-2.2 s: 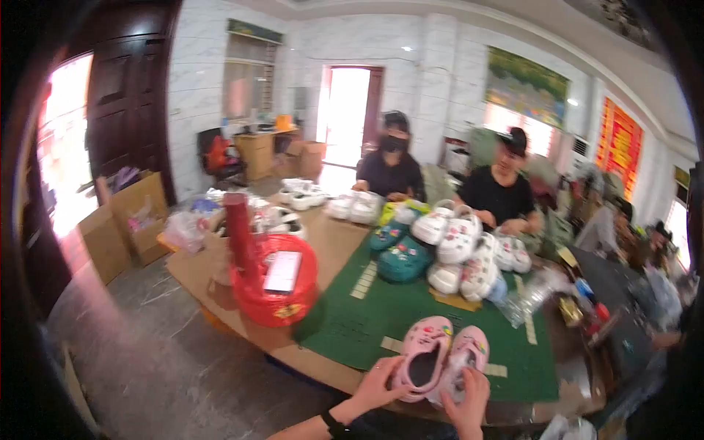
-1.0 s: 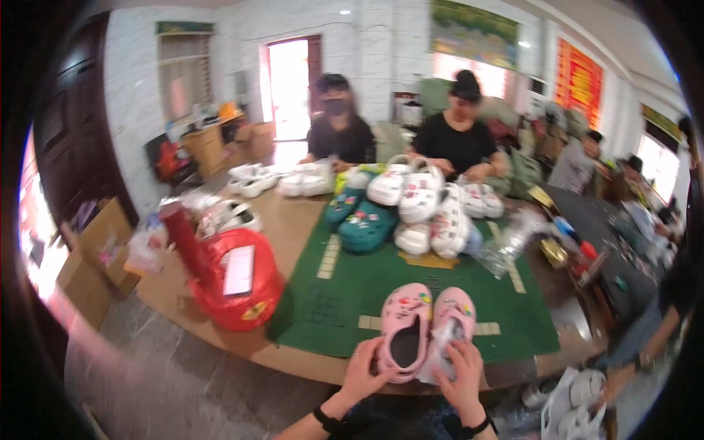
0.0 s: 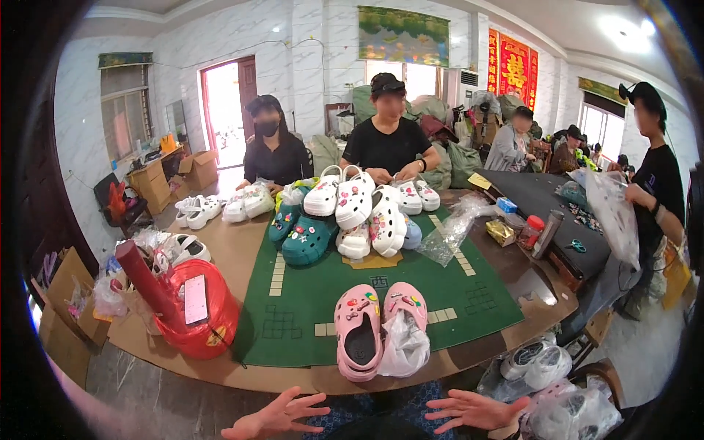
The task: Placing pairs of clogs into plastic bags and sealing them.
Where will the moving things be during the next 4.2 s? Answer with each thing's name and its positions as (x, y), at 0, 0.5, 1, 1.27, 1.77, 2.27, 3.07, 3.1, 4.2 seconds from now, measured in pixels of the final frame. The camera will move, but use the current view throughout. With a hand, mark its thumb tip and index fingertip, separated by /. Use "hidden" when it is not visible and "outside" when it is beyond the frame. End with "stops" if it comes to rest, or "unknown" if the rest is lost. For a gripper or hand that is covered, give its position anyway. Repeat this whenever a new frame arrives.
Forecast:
clear plastic bag with barcode label: (404, 345) (404, 345) (404, 345) (404, 345) (404, 345) (398, 337) (393, 329) (399, 328) (389, 344)
left hand: (217, 433)/(298, 386) (319, 391)/(327, 374) (264, 397)/(333, 372) (306, 372)/(366, 391) (320, 378)/(362, 398) (378, 384)/(365, 336) (393, 359)/(371, 326) (394, 360)/(371, 326) (331, 358)/(320, 326)

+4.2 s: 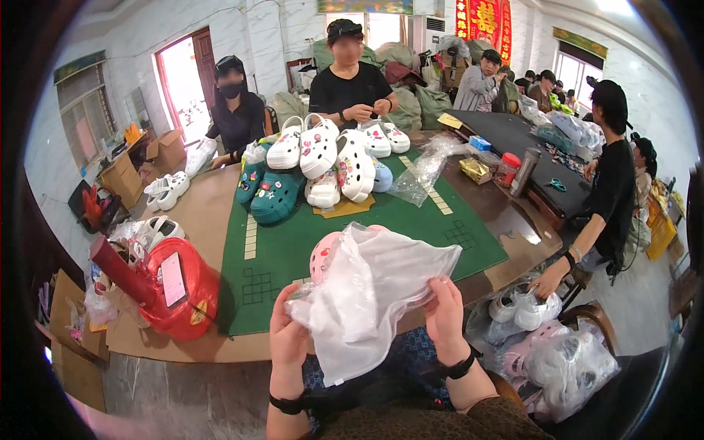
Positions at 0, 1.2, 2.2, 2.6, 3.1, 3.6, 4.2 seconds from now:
pair of pink clogs with charms: (328, 255) (328, 255) (328, 255) (345, 280) (387, 278) (457, 269) (388, 270)
clear plastic bag with barcode label: (368, 295) (338, 319) (274, 264) (279, 270) (293, 256) (339, 243) (323, 246)
left hand: (311, 317)/(296, 284) (248, 303)/(243, 293) (298, 315)/(284, 290) (304, 326)/(296, 314) (306, 309)/(308, 286) (339, 313)/(352, 300) (349, 332)/(347, 305)
right hand: (434, 279)/(426, 273) (402, 319)/(395, 297) (313, 285)/(291, 271) (351, 297)/(383, 283) (408, 282)/(415, 280) (473, 295)/(478, 284) (395, 281)/(409, 284)

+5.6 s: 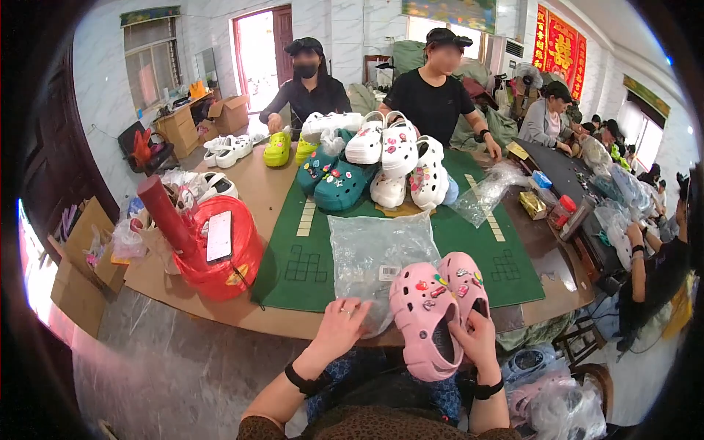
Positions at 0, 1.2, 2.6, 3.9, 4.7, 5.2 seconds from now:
pair of pink clogs with charms: (440, 311) (421, 334) (403, 316) (399, 292) (401, 273) (407, 265)
clear plastic bag with barcode label: (376, 262) (390, 253) (393, 270) (393, 268) (396, 282) (401, 278)
left hand: (362, 328)/(371, 303) (357, 313)/(374, 302) (376, 341)/(399, 330) (372, 342)/(349, 282) (381, 322)/(365, 290) (334, 324)/(328, 311)
right hand: (451, 325)/(461, 323) (440, 340)/(445, 340) (407, 333)/(420, 333) (431, 333)/(447, 296) (429, 323)/(444, 311) (486, 319)/(475, 328)

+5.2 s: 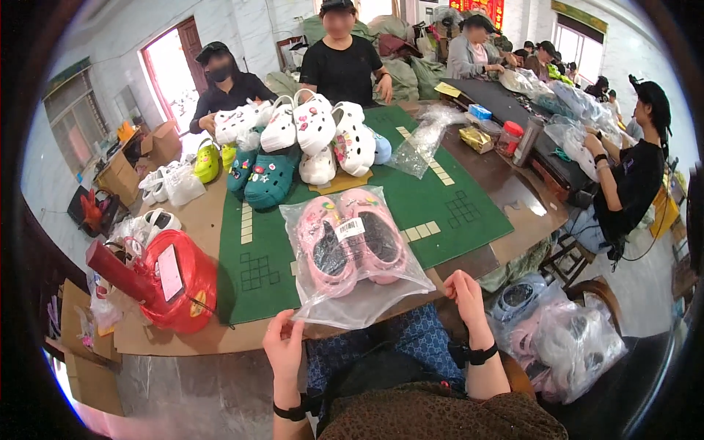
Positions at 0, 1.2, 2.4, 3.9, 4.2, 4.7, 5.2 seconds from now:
pair of pink clogs with charms: (351, 241) (351, 241) (368, 248) (538, 278) stops
clear plastic bag with barcode label: (352, 257) (354, 263) (366, 253) (538, 277) (532, 281) stops
left hand: (301, 323)/(292, 312) (308, 318)/(288, 297) (318, 320)/(306, 294) (334, 314)/(325, 298) (335, 280)/(331, 250) (300, 141)/(285, 127) (317, 117)/(298, 106)
right hand: (455, 273)/(447, 285) (415, 287)/(430, 264) (372, 311)/(380, 288) (493, 276)/(503, 259) (436, 280)/(438, 270) (408, 285)/(411, 280) (415, 283)/(416, 279)

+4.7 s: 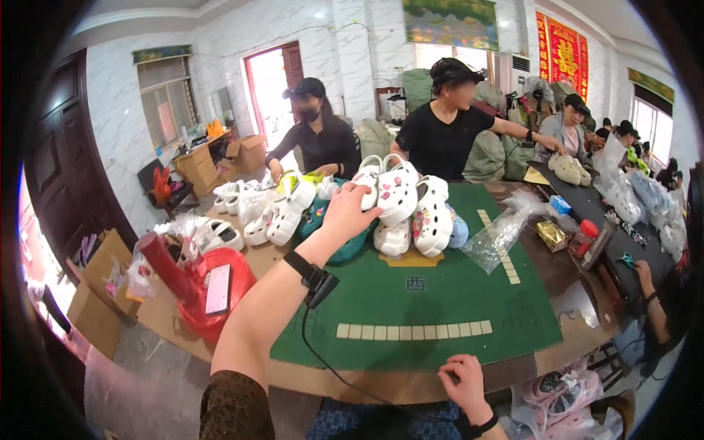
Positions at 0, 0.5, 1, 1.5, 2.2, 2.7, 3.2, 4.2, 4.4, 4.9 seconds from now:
pair of white clogs with pink charms: (384, 188) (379, 193) (378, 197) (411, 294) (407, 341) (412, 337) (415, 333) (415, 331) (413, 333) (415, 342)
translucent plastic bag with printed outline: hidden hidden hidden (437, 289) (428, 345) (436, 339) (436, 338) (438, 333) (437, 338) (440, 358)
left hand: (379, 211)/(367, 192) (401, 185)/(384, 168) (396, 209)/(382, 186) (379, 295)/(388, 292) (379, 396)/(358, 344) (389, 396)/(370, 354) (387, 386)/(367, 341) (394, 385)/(370, 341) (393, 384)/(370, 341) (403, 394)/(368, 344)
right hand: (442, 375)/(446, 371) (449, 375)/(451, 373) (449, 373)/(452, 369) (455, 366)/(462, 359) (432, 378)/(456, 351) (441, 368)/(464, 342) (440, 360)/(454, 345) (441, 346)/(451, 341) (435, 356)/(436, 352) (450, 365)/(451, 367)

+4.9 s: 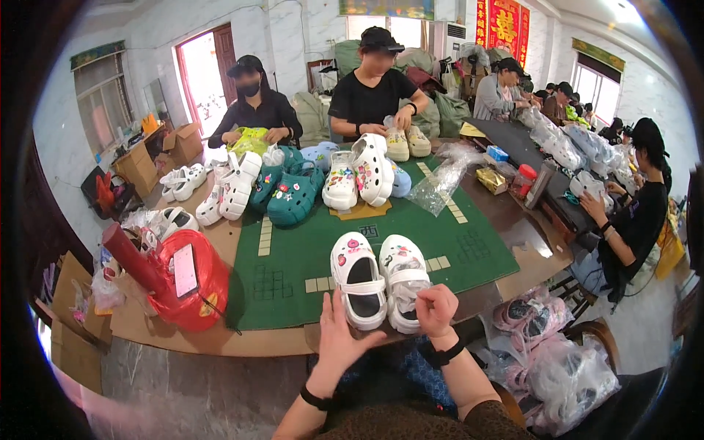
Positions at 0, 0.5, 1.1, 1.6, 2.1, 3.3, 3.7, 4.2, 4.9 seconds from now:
translucent plastic bag with printed outline: (408, 289) (408, 307) (363, 309) (370, 326) (362, 315) (274, 328) (292, 341) (317, 303) (308, 294)
left hand: (381, 334)/(338, 290) (403, 317)/(383, 297) (344, 360)/(347, 315) (304, 344)/(315, 327) (256, 342)/(253, 299) (242, 289)/(238, 271) (248, 307)/(258, 287) (244, 319)/(273, 300) (253, 306)/(247, 297)
right hand: (418, 296)/(420, 297) (415, 340)/(415, 337) (406, 323)/(414, 298) (447, 300)/(441, 294) (455, 299)/(451, 291) (373, 383)/(358, 381) (380, 360)/(388, 307) (395, 258)/(385, 254) (383, 270)/(391, 258)

